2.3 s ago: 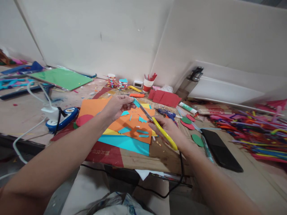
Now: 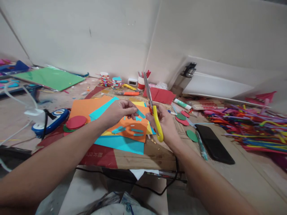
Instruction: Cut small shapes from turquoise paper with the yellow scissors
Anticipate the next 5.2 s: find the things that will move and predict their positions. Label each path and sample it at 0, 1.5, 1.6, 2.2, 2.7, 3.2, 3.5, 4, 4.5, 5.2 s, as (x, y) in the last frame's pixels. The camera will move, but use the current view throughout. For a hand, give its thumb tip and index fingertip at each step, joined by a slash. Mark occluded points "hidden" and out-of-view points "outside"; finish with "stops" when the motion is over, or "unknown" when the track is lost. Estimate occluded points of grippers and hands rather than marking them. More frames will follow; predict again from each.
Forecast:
yellow-handled scissors: (154, 113) (152, 123) (152, 123) (151, 124) (150, 122) (148, 120) (145, 122) (141, 117) stops
small turquoise paper piece: (136, 113) (129, 104) (129, 104) (130, 103) (129, 103) (124, 124) (120, 127) (126, 125) (126, 125) (136, 119)
left hand: (138, 109)/(136, 112) (128, 99)/(125, 102) (128, 99)/(125, 103) (128, 99)/(124, 102) (127, 99)/(125, 103) (124, 121)/(122, 123) (121, 124)/(119, 125) (127, 122)/(126, 121) (127, 108)/(123, 114) (126, 108)/(122, 112)
right hand: (145, 114)/(148, 107) (143, 125)/(144, 126) (143, 125)/(144, 126) (144, 124)/(144, 127) (142, 126)/(145, 128) (148, 121)/(148, 118) (150, 124)/(148, 119) (125, 120)/(128, 114) (128, 125)/(126, 121) (137, 118)/(137, 119)

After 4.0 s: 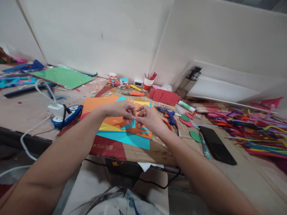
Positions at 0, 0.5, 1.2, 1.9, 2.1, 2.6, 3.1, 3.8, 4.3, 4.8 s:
small turquoise paper piece: (134, 122) (134, 123) (143, 117) stops
long turquoise paper strip: (120, 100) (120, 100) (120, 100) (120, 100) (120, 100) (118, 104) (117, 104) (117, 89) (140, 91) (147, 93)
left hand: (136, 120)/(135, 119) (135, 107)/(131, 112) (134, 107)/(131, 110) (120, 96)/(117, 100) (118, 102)/(116, 104) (121, 113)/(122, 108) (116, 109)/(112, 104) (116, 90)/(119, 91) (139, 94)/(142, 94) (146, 104)/(145, 104)
right hand: (133, 118)/(136, 113) (136, 123)/(134, 119) (145, 117)/(144, 117) (147, 129)/(146, 130) (145, 123)/(145, 124) (144, 122)/(145, 124) (144, 122)/(144, 124) (146, 118)/(144, 121) (142, 113)/(140, 114) (144, 113)/(145, 118)

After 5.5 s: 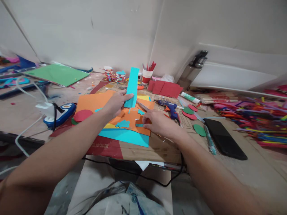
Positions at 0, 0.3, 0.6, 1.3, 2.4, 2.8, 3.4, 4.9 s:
long turquoise paper strip: (132, 88) (134, 88) (137, 85) (137, 84) (139, 85) (141, 82) (138, 81) (151, 87)
narrow turquoise paper sliver: (140, 125) (139, 123) (141, 123) (141, 124) (142, 126) (142, 126) (141, 123) (145, 110)
left hand: (134, 94)/(134, 95) (135, 95)/(135, 97) (136, 96)/(138, 98) (135, 99)/(139, 96) (138, 99)/(139, 96) (138, 98)/(137, 98) (139, 98)/(138, 99) (146, 113)/(146, 108)
right hand: (145, 125)/(145, 126) (146, 122)/(144, 123) (145, 123)/(142, 123) (146, 125)/(143, 125) (143, 123)/(140, 122) (143, 118)/(142, 120) (143, 120)/(141, 124) (145, 105)/(149, 110)

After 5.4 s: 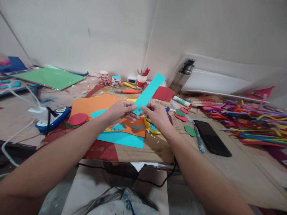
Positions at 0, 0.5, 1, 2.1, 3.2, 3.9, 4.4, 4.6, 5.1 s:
long turquoise paper strip: (148, 94) (148, 91) (149, 93) (148, 93) (140, 92) (146, 94) (147, 93) stops
narrow turquoise paper sliver: (140, 111) hidden hidden hidden (144, 106) (140, 113) (142, 109) (142, 110) hidden
left hand: (139, 108)/(139, 111) (140, 113)/(140, 111) (140, 114)/(140, 111) (141, 113)/(139, 114) (140, 113)/(139, 113) (141, 111)/(139, 116) (141, 113)/(140, 115) (141, 112)/(140, 114) (141, 110)/(140, 113)
right hand: (141, 106)/(145, 112) (141, 105)/(145, 112) (141, 106)/(145, 111) (141, 105)/(145, 111) (142, 106)/(143, 109) (143, 111)/(142, 113) (142, 110)/(144, 107) (142, 109)/(146, 104) (140, 108)/(144, 114)

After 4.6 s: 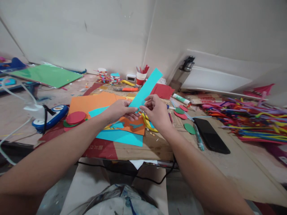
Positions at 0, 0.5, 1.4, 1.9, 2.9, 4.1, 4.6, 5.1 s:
long turquoise paper strip: (146, 90) (146, 89) (147, 89) (145, 88) (147, 91) (137, 87) (137, 86) (139, 88)
narrow turquoise paper sliver: (141, 107) hidden hidden (147, 103) hidden (140, 107) stops
right hand: (141, 106)/(145, 101) (139, 105)/(143, 111) (139, 106)/(143, 111) (146, 100)/(147, 104) (142, 108)/(140, 109) (141, 105)/(145, 106) stops

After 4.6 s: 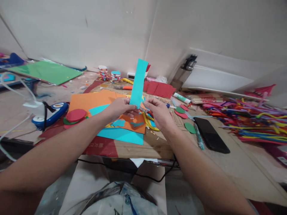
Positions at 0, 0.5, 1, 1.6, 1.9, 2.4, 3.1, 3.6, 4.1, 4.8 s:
long turquoise paper strip: (139, 84) (140, 86) (141, 86) (141, 86) (141, 86) (142, 87) (143, 88) stops

